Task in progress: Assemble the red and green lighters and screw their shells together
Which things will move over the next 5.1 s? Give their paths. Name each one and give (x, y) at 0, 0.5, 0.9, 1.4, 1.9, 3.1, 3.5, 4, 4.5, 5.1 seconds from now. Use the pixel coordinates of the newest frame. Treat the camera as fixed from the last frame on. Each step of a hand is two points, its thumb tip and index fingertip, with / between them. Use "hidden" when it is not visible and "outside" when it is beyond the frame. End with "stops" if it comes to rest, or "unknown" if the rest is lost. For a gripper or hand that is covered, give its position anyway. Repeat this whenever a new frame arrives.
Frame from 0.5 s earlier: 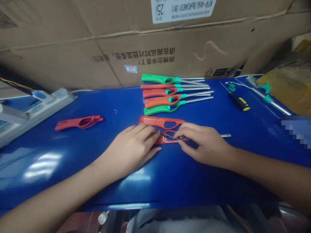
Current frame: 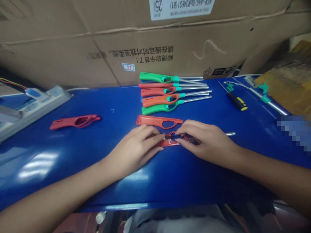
open red lighter body with metal tube: (171, 139) (173, 141) (173, 142) (173, 142) (173, 143) (172, 143) (172, 143) (173, 143) (175, 142) (177, 141)
left hand: (161, 147)/(166, 137) (163, 151)/(171, 138) (164, 151)/(169, 142) (163, 152)/(172, 139) (163, 151)/(172, 138) (165, 150)/(169, 144) (162, 151)/(169, 136) (164, 151)/(173, 139) (164, 151)/(171, 143) (161, 151)/(172, 140)
right hand: (180, 138)/(176, 136) (179, 138)/(176, 140) (179, 138)/(177, 140) (181, 138)/(178, 141) (181, 138)/(178, 140) (181, 139)/(177, 140) (178, 141)/(174, 141) (181, 139)/(179, 141) (183, 145)/(180, 142) (184, 139)/(185, 136)

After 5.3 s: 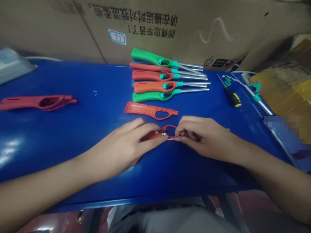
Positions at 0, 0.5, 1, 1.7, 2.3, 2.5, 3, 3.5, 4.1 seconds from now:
right hand: (178, 137)/(179, 139) (179, 135)/(178, 137) (181, 141)/(174, 142) (176, 145)/(169, 140) (174, 148)/(167, 141) (174, 147)/(168, 141) (179, 143)/(174, 140) (183, 139)/(179, 140) (182, 144)/(176, 144)

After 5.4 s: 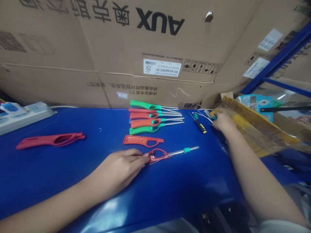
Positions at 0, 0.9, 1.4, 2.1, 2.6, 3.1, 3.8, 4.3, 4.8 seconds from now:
green plastic trigger: (214, 118) (178, 136) (171, 139) (158, 153) (157, 154) stops
left hand: (143, 164)/(151, 160) (144, 165)/(151, 161) (146, 166)/(152, 162) (146, 165)/(153, 158) (145, 164)/(152, 155) (146, 164)/(153, 154) (146, 163)/(153, 155) (145, 164)/(154, 151) (146, 167)/(158, 156)
right hand: (212, 123)/(212, 116) (176, 140)/(177, 136) (174, 142)/(176, 142) (167, 153)/(164, 154) (164, 154)/(162, 157) (163, 155)/(162, 159) (165, 156)/(161, 157) (162, 156)/(160, 160) (161, 162)/(160, 161)

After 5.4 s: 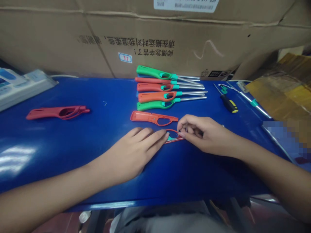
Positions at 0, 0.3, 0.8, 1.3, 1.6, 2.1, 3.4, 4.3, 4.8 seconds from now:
left hand: (146, 151)/(167, 138) (145, 151)/(167, 139) (148, 146)/(166, 137) (148, 147)/(166, 139) (149, 147)/(165, 140) (148, 146)/(165, 140) (147, 146)/(166, 139) (152, 147)/(165, 139) (149, 145)/(167, 138)
right hand: (180, 134)/(180, 132) (182, 137)/(179, 138) (191, 135)/(189, 137) (195, 140)/(188, 142) (188, 148)/(193, 155) (182, 135)/(184, 138) (175, 141)/(177, 140) (177, 137)/(176, 139) (180, 139)/(178, 141)

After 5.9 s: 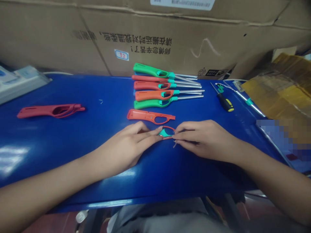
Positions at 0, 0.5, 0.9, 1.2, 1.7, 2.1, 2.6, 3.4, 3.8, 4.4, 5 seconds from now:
open red lighter body with metal tube: (168, 133) (169, 133) (169, 133) (169, 134) (168, 134) (169, 134) (169, 133) (170, 134) (170, 134) (158, 137) (162, 136)
small metal valve with white lever: (239, 86) (239, 86) (239, 86) (239, 86) (239, 86) hidden hidden (241, 84) (242, 68) (149, 123) (152, 123)
left hand: (146, 145)/(165, 136) (146, 145)/(164, 138) (145, 145)/(165, 138) (143, 143)/(164, 138) (145, 141)/(167, 139) (144, 141)/(165, 140) (145, 141)/(163, 140) (145, 141)/(165, 140) (147, 142)/(165, 140) (153, 130)/(158, 129) (155, 131)/(156, 129)
right hand: (178, 140)/(174, 142) (184, 131)/(182, 131) (179, 133)/(184, 135) (179, 134)/(181, 135) (178, 127)/(179, 121) (227, 86)/(233, 81) (229, 91)/(236, 86) (228, 90)/(234, 86) (242, 72)/(233, 74) (167, 154)/(150, 138) (167, 140)/(166, 140)

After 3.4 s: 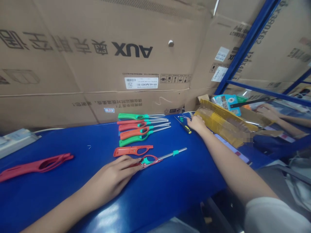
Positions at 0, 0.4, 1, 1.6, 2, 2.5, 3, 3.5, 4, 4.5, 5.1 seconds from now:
open red lighter body with metal tube: (150, 161) (150, 161) (140, 164) (144, 164) (145, 163) stops
small metal valve with white lever: (191, 115) (184, 109) (131, 155) (133, 155) (137, 158) (140, 162) (142, 166) (143, 166) stops
left hand: (131, 172)/(146, 167) (133, 173)/(146, 167) (135, 159)/(140, 158) (137, 160)/(138, 159) (137, 164)/(141, 160) (137, 165)/(144, 166) (139, 167)/(146, 167) (140, 169)/(147, 166) (140, 169)/(147, 167) (141, 170)/(147, 167) (141, 171)/(146, 173)
right hand: (187, 120)/(189, 117) (186, 111)/(183, 112) (149, 178)/(134, 168) (149, 167)/(148, 167) (150, 163)/(150, 163) (149, 164)/(150, 167) (149, 164)/(150, 167) (149, 165)/(150, 168) (149, 165)/(150, 169) stops

